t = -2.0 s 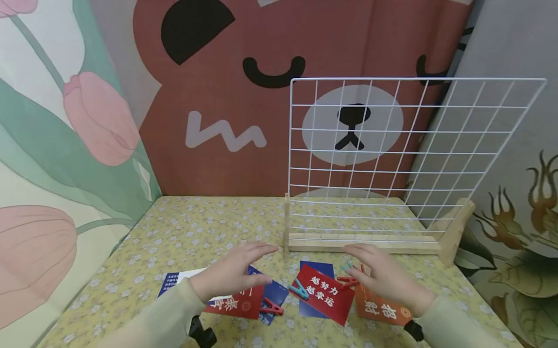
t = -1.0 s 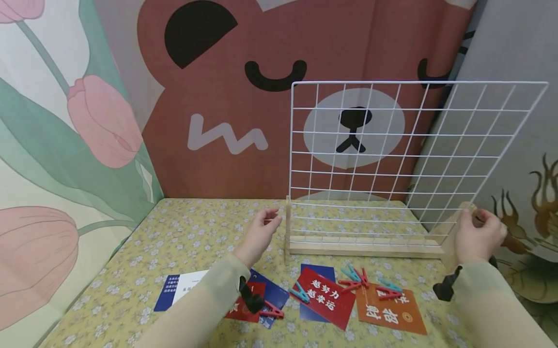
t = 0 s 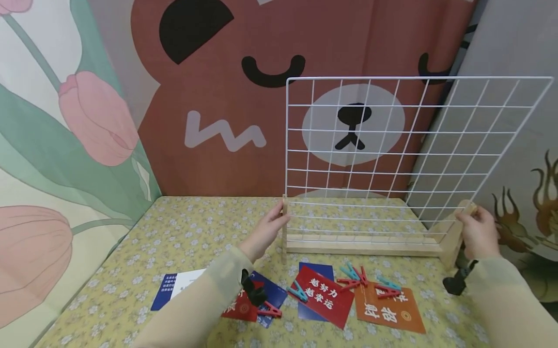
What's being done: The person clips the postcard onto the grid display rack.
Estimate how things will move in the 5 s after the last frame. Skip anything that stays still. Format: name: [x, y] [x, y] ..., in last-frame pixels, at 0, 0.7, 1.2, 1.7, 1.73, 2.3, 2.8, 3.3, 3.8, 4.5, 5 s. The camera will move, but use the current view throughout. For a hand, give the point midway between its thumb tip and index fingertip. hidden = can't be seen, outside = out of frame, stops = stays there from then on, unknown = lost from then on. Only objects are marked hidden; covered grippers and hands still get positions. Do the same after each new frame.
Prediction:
white wire grid rack with wooden base: [385, 169] [372, 168] [357, 167] [344, 166] [343, 167] [329, 166] [320, 167] [313, 167] [305, 167] [300, 167] [300, 168]
left hand: [289, 207] [275, 207] [262, 205] [249, 203] [248, 203] [234, 202] [225, 201] [219, 202] [212, 203] [206, 204] [205, 204]
right hand: [467, 206] [456, 208] [439, 208] [427, 207] [427, 207] [414, 207] [404, 207] [400, 208] [388, 207] stops

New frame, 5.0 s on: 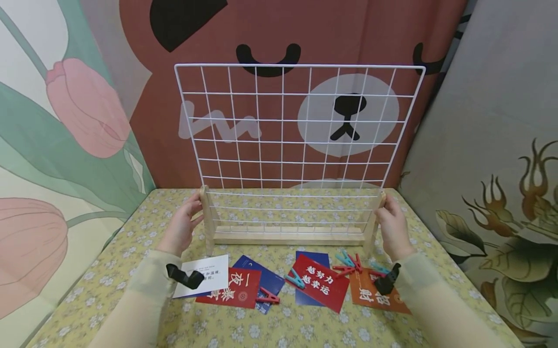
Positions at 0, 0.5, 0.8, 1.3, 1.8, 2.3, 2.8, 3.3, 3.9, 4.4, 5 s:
white postcard with dark text: [202, 276] [202, 276] [202, 276] [202, 276] [202, 276] [202, 276] [202, 276] [209, 270] [210, 268] [210, 265] [214, 251]
teal clothespin: [296, 279] [296, 279] [296, 279] [296, 279] [296, 279] [296, 279] [290, 273] [290, 271] [291, 269] [293, 265] [292, 260]
left hand: [201, 196] [201, 196] [202, 195] [198, 200] [224, 225] [211, 252] [184, 269] [182, 273] [182, 273] [183, 266] [181, 251]
right hand: [383, 198] [385, 200] [386, 201] [387, 210] [338, 228] [302, 260] [285, 279] [288, 278] [288, 276] [288, 270] [289, 264]

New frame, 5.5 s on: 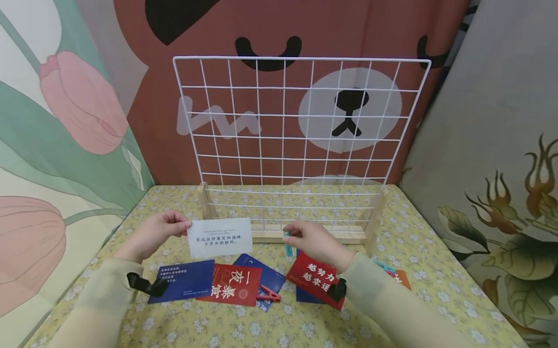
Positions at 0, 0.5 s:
white postcard with dark text: [220, 237] [223, 206]
teal clothespin: [289, 246] [278, 208]
left hand: [191, 225] [193, 192]
right hand: [285, 237] [278, 199]

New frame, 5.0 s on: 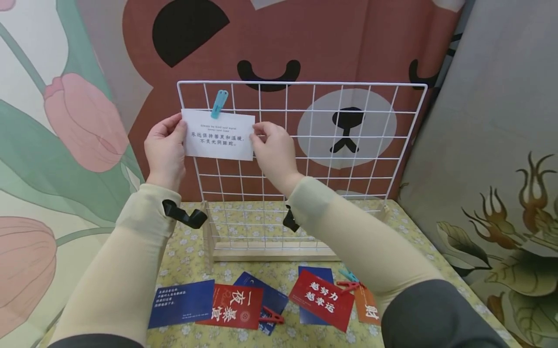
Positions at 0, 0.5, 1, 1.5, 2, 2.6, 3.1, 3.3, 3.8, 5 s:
red postcard reading 一夜暴富: [233, 305] [233, 305] [233, 305] [233, 305] [233, 305] [233, 305] [237, 307] [238, 307] [240, 307] [236, 295]
red clothespin: [272, 316] [272, 316] [272, 316] [272, 316] [272, 316] [271, 312] [266, 313] hidden hidden [298, 261]
left hand: [185, 115] [182, 124] [188, 159] [223, 204] [252, 250] [260, 286] [257, 297] [258, 296] [257, 296] [250, 275]
right hand: [254, 130] [257, 134] [281, 168] [298, 210] [283, 260] [272, 316] [266, 322] [264, 322] [261, 320] [294, 264]

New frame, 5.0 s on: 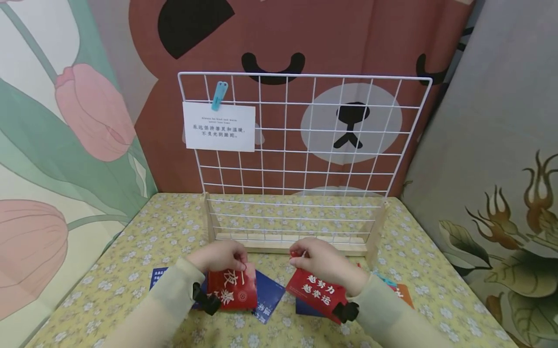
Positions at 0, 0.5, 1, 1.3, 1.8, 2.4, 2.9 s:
red postcard reading 一夜暴富: [233, 286] [251, 263] [265, 228] [269, 213] [274, 188] [275, 163] [276, 149]
red clothespin: [295, 255] [305, 240] [309, 217] [308, 199] [314, 167] [316, 134] [314, 116]
left hand: [247, 268] [248, 242] [251, 215] [252, 201] [256, 176] [256, 152] [258, 136]
right hand: [291, 258] [300, 232] [308, 208] [314, 192] [320, 161] [323, 126] [321, 107]

